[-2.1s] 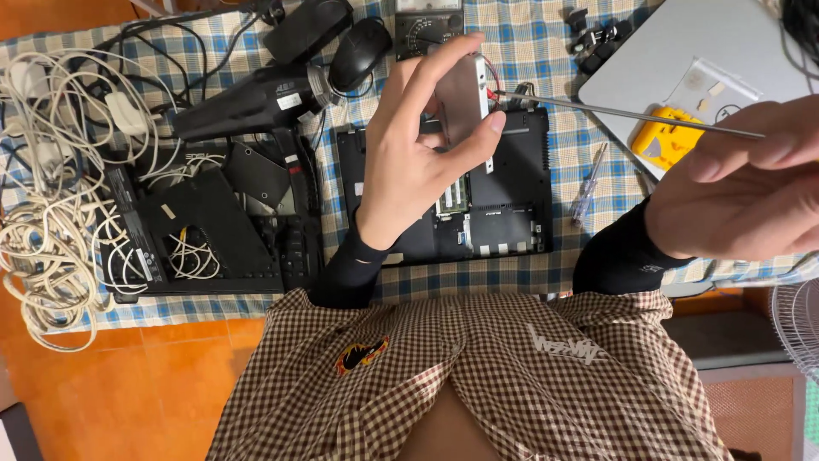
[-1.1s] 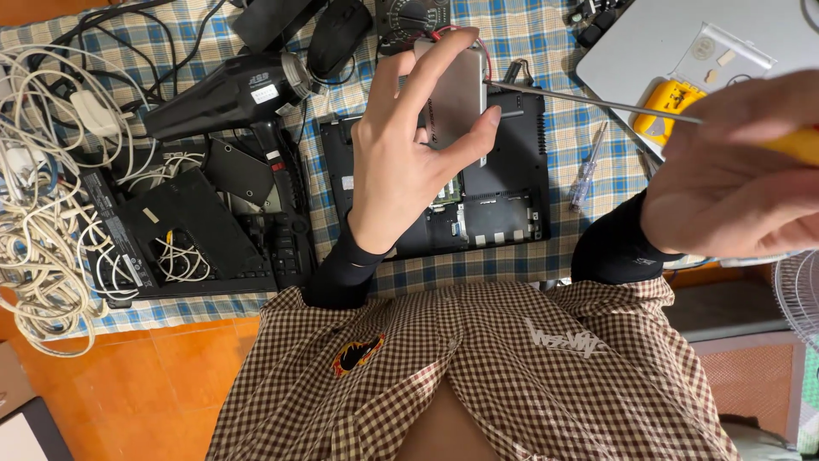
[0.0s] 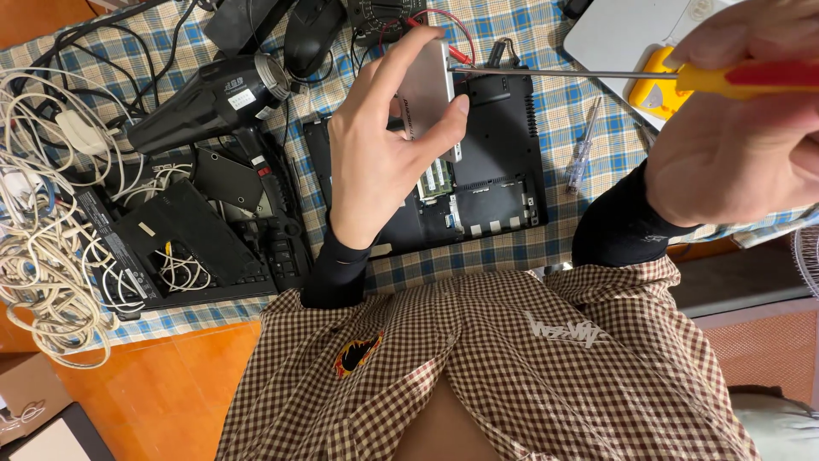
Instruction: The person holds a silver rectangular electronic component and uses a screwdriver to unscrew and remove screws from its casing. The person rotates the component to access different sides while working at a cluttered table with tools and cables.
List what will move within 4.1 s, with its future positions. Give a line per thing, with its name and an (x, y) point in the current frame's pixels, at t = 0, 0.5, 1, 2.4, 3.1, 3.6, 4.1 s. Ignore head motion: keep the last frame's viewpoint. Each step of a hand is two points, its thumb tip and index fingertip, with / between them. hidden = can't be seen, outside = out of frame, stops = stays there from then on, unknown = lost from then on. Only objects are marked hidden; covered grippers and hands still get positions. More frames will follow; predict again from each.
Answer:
silver rectangular drive: (429, 93) (438, 106) (442, 109) (417, 125) (426, 136) (381, 108) (407, 91)
long screwdriver with yellow and red handle: (659, 76) (671, 81) (675, 89) (675, 109) (679, 112) (688, 109) (676, 122)
left hand: (461, 106)/(428, 43) (474, 113)/(441, 57) (479, 115)/(447, 62) (458, 134)/(421, 60) (455, 162)/(425, 57) (400, 120)/(363, 18) (422, 132)/(375, 2)
right hand: (797, 108)/(748, 53) outside/(816, 63) (802, 109)/(762, 84) outside/(795, 97) outside/(814, 75) outside/(802, 53) outside/(793, 66)

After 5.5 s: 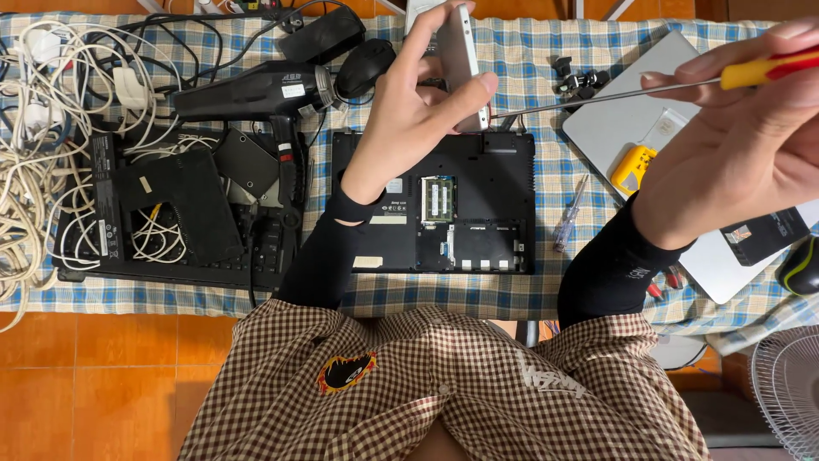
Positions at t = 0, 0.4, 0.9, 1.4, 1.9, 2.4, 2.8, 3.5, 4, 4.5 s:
silver rectangular drive: (461, 64) (465, 69) (461, 77) (460, 83) (452, 86) (451, 78) stops
long screwdriver with yellow and red handle: (685, 86) (676, 86) (650, 110) (639, 102) (633, 91) (643, 96) (646, 102) (643, 119) (642, 126) (646, 174)
left hand: (485, 90)/(460, 2) (489, 93)/(465, 16) (491, 99)/(468, 27) (488, 100)/(466, 32) (480, 102)/(461, 42) (484, 99)/(454, 23) (479, 95)/(446, 19) (480, 100)/(442, 26) (479, 102)/(448, 23) (480, 104)/(448, 21)
right hand: (811, 93)/(759, 54) (793, 90)/(743, 58) (722, 116)/(732, 67) (717, 101)/(733, 71) (715, 85)/(735, 45) (749, 93)/(715, 59) (750, 113)/(721, 82) (749, 136)/(717, 94) (727, 169)/(715, 102) (743, 190)/(718, 144)

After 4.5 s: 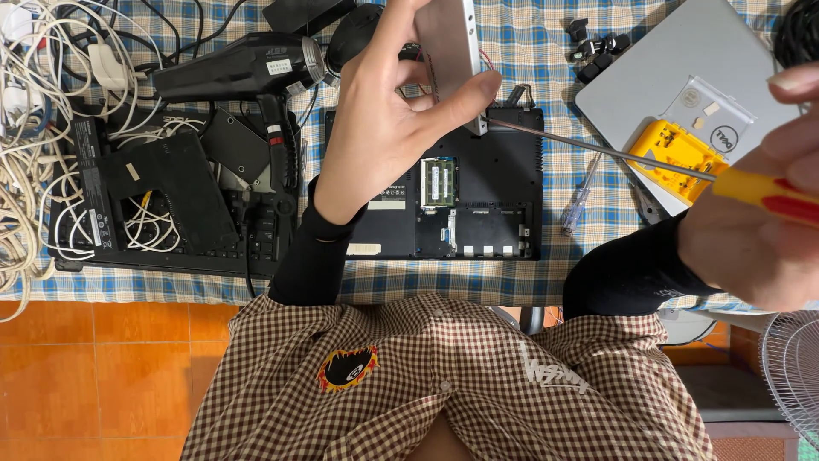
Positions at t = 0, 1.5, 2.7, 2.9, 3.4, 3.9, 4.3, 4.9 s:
silver rectangular drive: (450, 59) (446, 59) (435, 55) (434, 59) (462, 92) (472, 59) (477, 62) (492, 132)
long screwdriver with yellow and red handle: (678, 169) (683, 124) (675, 116) (678, 120) (737, 73) (749, 75) (754, 65) (746, 95)
left hand: (485, 91)/outside (484, 88)/outside (481, 78)/outside (474, 89)/outside (496, 119)/(487, 39) (483, 90)/(493, 5) (477, 92)/(501, 56) (516, 144)/(536, 74)
right hand: (796, 195)/(771, 137) (805, 177)/(792, 133) (811, 110)/(767, 81) outside/(780, 75) outside outside outside outside

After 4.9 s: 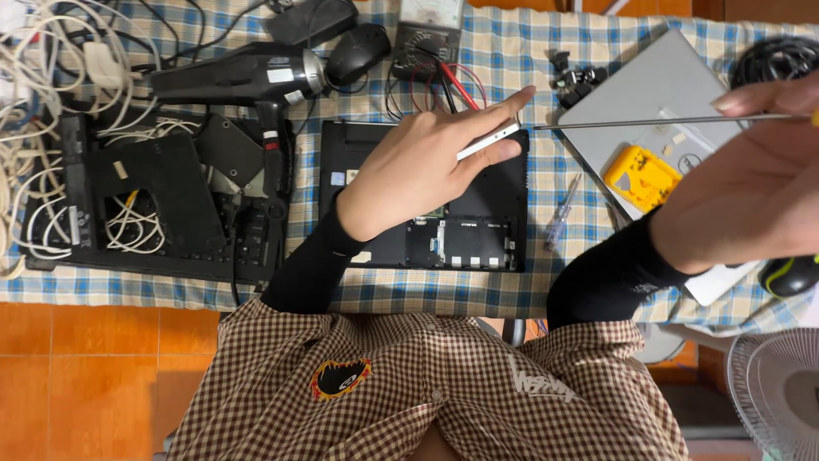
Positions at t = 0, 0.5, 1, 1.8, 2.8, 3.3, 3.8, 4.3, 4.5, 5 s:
silver rectangular drive: (489, 141) (494, 127) (491, 109) (491, 109) (482, 105) (478, 104) (480, 105) (482, 103) (475, 111) (425, 163)
long screwdriver with yellow and red handle: (704, 119) (699, 140) (715, 116) (711, 106) (703, 138) (703, 132) (707, 128) (708, 107) (682, 87) (498, 100)
left hand: (510, 153)/(529, 92) (492, 152)/(514, 102) (527, 132)/(520, 61) (534, 123)/(512, 66) (525, 111)/(509, 54) (524, 109)/(504, 58) (524, 109)/(506, 52) (525, 108)/(510, 53) (514, 115)/(506, 64) (446, 158)/(441, 134)
right hand: outside/(810, 98) outside/(800, 119) outside outside/(816, 115) outside/(818, 129) outside/(818, 144) outside/(811, 124) outside/(810, 82) (758, 84)/(808, 40) (513, 86)/(531, 66)

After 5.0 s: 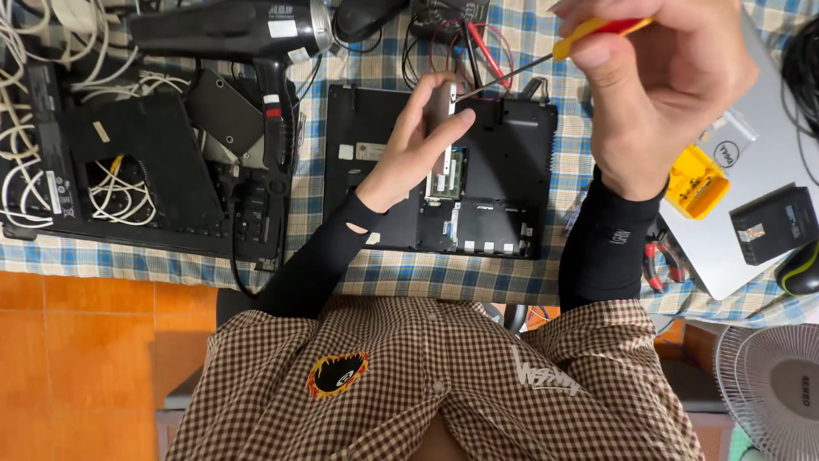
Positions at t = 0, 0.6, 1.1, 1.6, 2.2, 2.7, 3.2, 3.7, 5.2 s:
long screwdriver with yellow and red handle: (558, 53) (525, 57) (519, 62) (513, 67) (516, 54) (523, 68) (532, 64) (540, 69) (547, 81)
left hand: (468, 118)/(463, 88) (461, 118)/(456, 91) (463, 121)/(457, 88) (463, 125)/(457, 90) (460, 123)/(454, 88) (459, 132)/(453, 96) (461, 133)/(457, 100) (459, 133)/(457, 103) (466, 140)/(459, 112)
right hand: (582, 35)/(609, 8) (554, 40)/(576, 24) (518, 64)/(561, 27) (543, 55)/(551, 43) (544, 34)/(561, 24) (554, 52)/(580, 41) (565, 64)/(605, 28) (603, 58)/(621, 36) (582, 94)/(603, 68)

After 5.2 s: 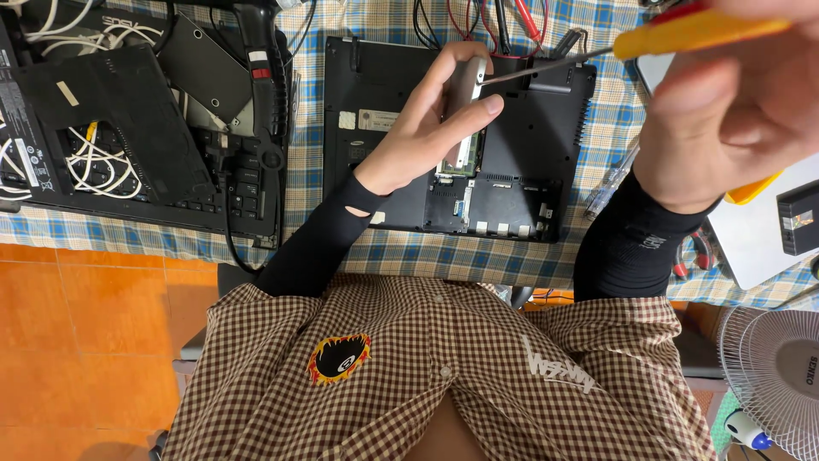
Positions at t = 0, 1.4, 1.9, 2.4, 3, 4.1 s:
silver rectangular drive: (465, 102) (464, 93) (470, 96) (468, 98) (466, 91) (449, 51)
long screwdriver with yellow and red handle: (619, 47) (601, 43) (592, 39) (612, 34) (623, 15) outside
left hand: (494, 110)/(489, 72) (481, 86)/(482, 44) (485, 93)/(486, 47) (483, 97)/(488, 56) (487, 90)/(490, 53) (464, 72)/(455, 0)
right hand: (669, 73)/(703, 33) (693, 20)/outside (655, 8)/outside (746, 6)/outside (730, 7)/outside outside

